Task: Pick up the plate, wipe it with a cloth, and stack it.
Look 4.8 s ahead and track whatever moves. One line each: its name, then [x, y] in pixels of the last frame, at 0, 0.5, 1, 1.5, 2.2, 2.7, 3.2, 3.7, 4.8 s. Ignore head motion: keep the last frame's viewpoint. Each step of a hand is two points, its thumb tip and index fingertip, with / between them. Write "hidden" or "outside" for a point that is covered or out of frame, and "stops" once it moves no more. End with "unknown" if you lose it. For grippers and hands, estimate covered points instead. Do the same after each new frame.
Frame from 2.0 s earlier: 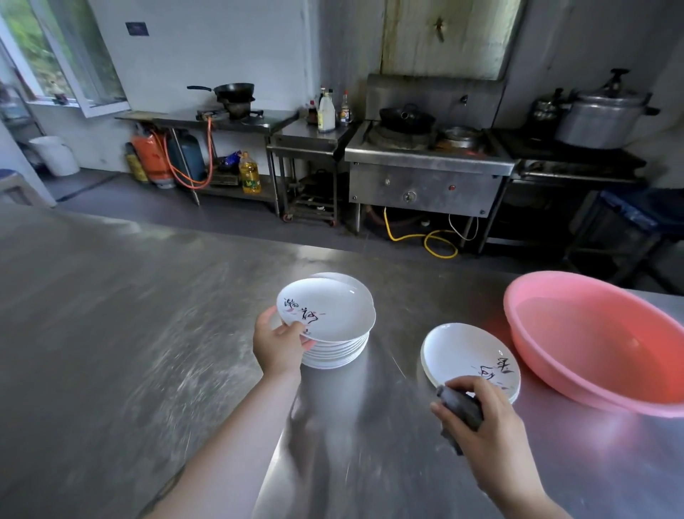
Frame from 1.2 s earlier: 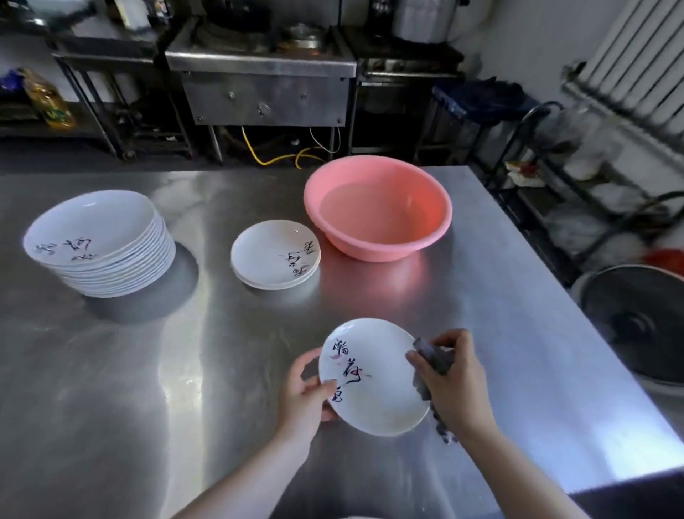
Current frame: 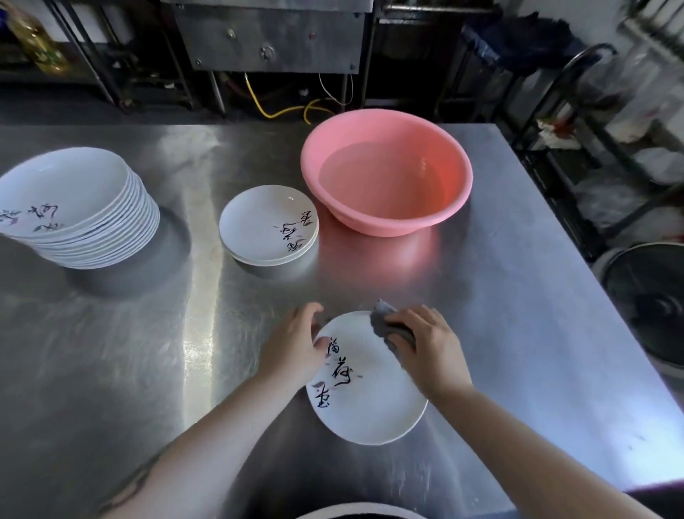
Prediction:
white plate with black calligraphy: [367, 378] [376, 384] [378, 393] [368, 395] [360, 383] [357, 381] [361, 370] [352, 348] [369, 344]
gray cloth: [389, 325] [366, 329] [363, 336] [359, 338] [373, 336] [371, 335] [357, 325] [343, 380] [416, 319]
left hand: [326, 335]/[321, 308] [328, 359]/[323, 346] [338, 354]/[334, 339] [334, 348]/[334, 337] [313, 349]/[308, 348] [308, 343]/[308, 344] [320, 334]/[311, 335] [300, 346]/[297, 350] [348, 344]/[338, 342]
right hand: [397, 339]/[388, 323] [377, 346]/[366, 342] [374, 351]/[363, 348] [373, 356]/[360, 349] [391, 346]/[372, 340] [389, 345]/[372, 339] [369, 334]/[358, 329] [346, 388]/[341, 385] [407, 315]/[404, 315]

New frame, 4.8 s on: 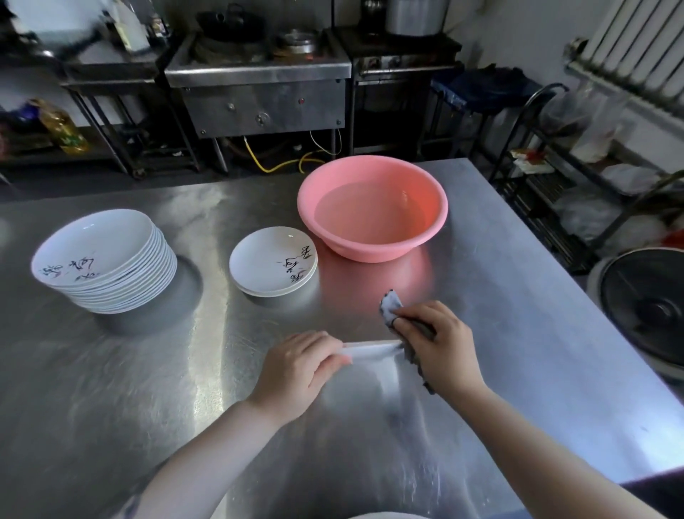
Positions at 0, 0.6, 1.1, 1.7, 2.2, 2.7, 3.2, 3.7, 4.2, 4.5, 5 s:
white plate with black calligraphy: [366, 349] [336, 351] [338, 349] [341, 351] [365, 228] [386, 185] [326, 276] [348, 369] [463, 279] [456, 210] [408, 206]
gray cloth: [404, 323] [389, 306] [361, 287] [348, 288] [367, 184] [364, 167] [305, 278] [346, 243] [519, 163] [535, 241] [454, 228]
left hand: [347, 348]/[339, 351] [321, 365]/[321, 325] [330, 338]/[316, 285] [336, 326]/[326, 265] [310, 209]/[308, 166] [309, 168]/[296, 112] [253, 261]/[252, 208] [317, 326]/[326, 249] [420, 247]/[400, 183] [398, 212]/[413, 198] [350, 213]/[402, 201]
right hand: [397, 322]/[393, 320] [383, 302]/[377, 300] [352, 296]/[347, 276] [345, 285]/[332, 266] [369, 195]/[352, 170] [380, 188]/[349, 159] [323, 299]/[291, 275] [346, 245]/[309, 217] [522, 153]/[512, 118] [526, 254]/[525, 221] [460, 244]/[439, 222]

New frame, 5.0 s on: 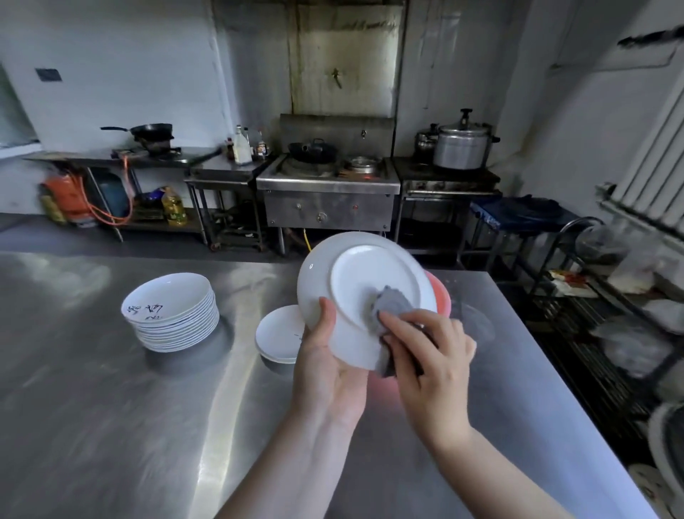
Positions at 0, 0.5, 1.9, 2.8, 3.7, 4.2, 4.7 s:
white plate with black calligraphy: [367, 300] [329, 308] [306, 351] [322, 330] [279, 340] [287, 330] [291, 331]
gray cloth: [391, 319] [388, 297] [355, 341] [343, 354] [324, 344] [324, 347] [319, 348]
left hand: [324, 298]/[366, 296] [282, 293]/[309, 283] [306, 344]/[317, 337] [304, 335]/[284, 300] [270, 357]/[247, 325] [286, 358]/[270, 325] [290, 363]/[268, 330]
right hand: [394, 331]/[382, 313] [387, 299]/[382, 279] [334, 334]/[336, 331] [333, 353]/[336, 348] [316, 338]/[316, 334] [316, 345]/[314, 339] [312, 346]/[310, 342]

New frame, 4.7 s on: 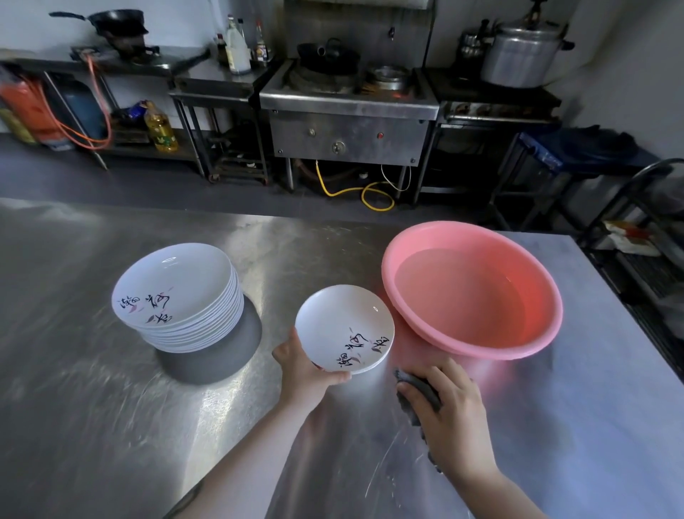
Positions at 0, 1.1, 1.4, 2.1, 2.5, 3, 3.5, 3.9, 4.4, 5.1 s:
white plate with black calligraphy: [172, 286] [171, 285] [173, 285] [170, 299] [353, 450] outside outside outside outside outside
gray cloth: [416, 392] [218, 351] [213, 349] [255, 365] [445, 472] outside [413, 484] [413, 492] [406, 466] [416, 457]
left hand: [351, 380]/[315, 329] [141, 313]/[124, 327] [140, 314]/[125, 323] [127, 324]/[96, 291] [292, 467]/[290, 419] outside/[346, 492] outside/[376, 472] outside/[372, 483] [377, 501]/[389, 456] outside/[393, 473]
right hand: [403, 386]/[400, 381] [206, 351]/[200, 339] [201, 351]/[194, 338] [246, 359]/[237, 353] [429, 446]/[426, 448] outside [424, 504]/[408, 484] outside/[406, 504] [416, 491]/[406, 473] [436, 482]/[415, 464]

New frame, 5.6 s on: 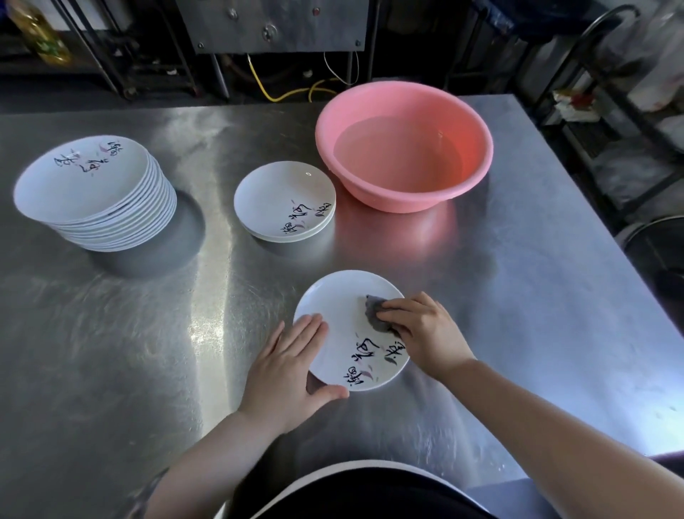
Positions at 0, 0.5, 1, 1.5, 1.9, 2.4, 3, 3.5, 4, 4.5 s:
white plate with black calligraphy: [352, 330] [353, 328] [353, 326] [353, 325] [347, 329] [347, 330] [354, 326] [362, 316] [347, 295] [345, 339]
gray cloth: [378, 312] [378, 319] [372, 336] [378, 332] [367, 342] [358, 354] [372, 345] [398, 288] [393, 265] [380, 261]
left hand: [349, 388]/[324, 323] [333, 378]/[332, 328] [335, 383]/[338, 318] [350, 386]/[343, 332] [359, 395]/[343, 349] [354, 388]/[328, 344] [337, 371]/[328, 341] [352, 300]/[341, 292] [321, 302]/[332, 247] [328, 340]/[309, 278]
right hand: [402, 329]/[382, 317] [388, 335]/[383, 324] [386, 352]/[379, 344] [383, 350]/[383, 340] [372, 359]/[373, 351] [363, 366]/[361, 361] [373, 351]/[370, 345] [392, 277]/[394, 284] [386, 247]/[387, 254] [374, 252]/[375, 249]

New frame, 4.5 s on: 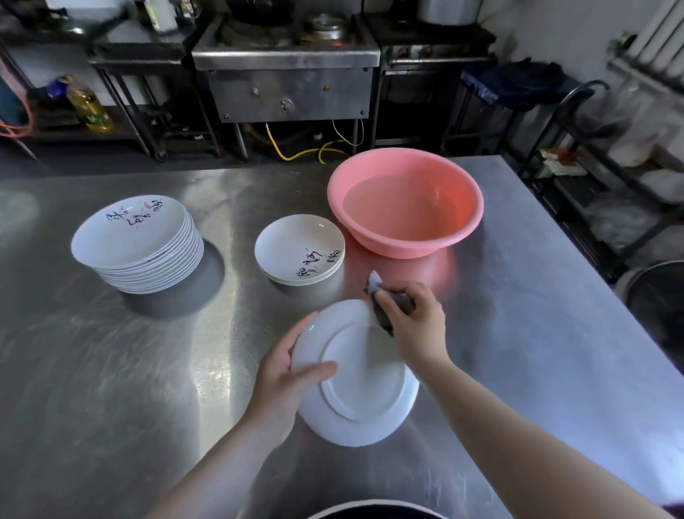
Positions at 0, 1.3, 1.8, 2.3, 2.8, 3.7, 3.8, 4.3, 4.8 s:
white plate with black calligraphy: [355, 372] [352, 205] [357, 113] [348, 81] outside outside outside [369, 3] [361, 50]
gray cloth: [385, 301] [412, 164] [424, 37] outside outside outside [469, 13] outside outside
left hand: [339, 373]/[322, 317] [288, 177]/[265, 121] [307, 73]/outside outside outside outside outside outside outside
right hand: [379, 293]/[380, 290] [401, 164]/[395, 147] [418, 52]/[406, 14] outside [398, 12]/outside [419, 35]/outside [481, 25]/outside outside outside

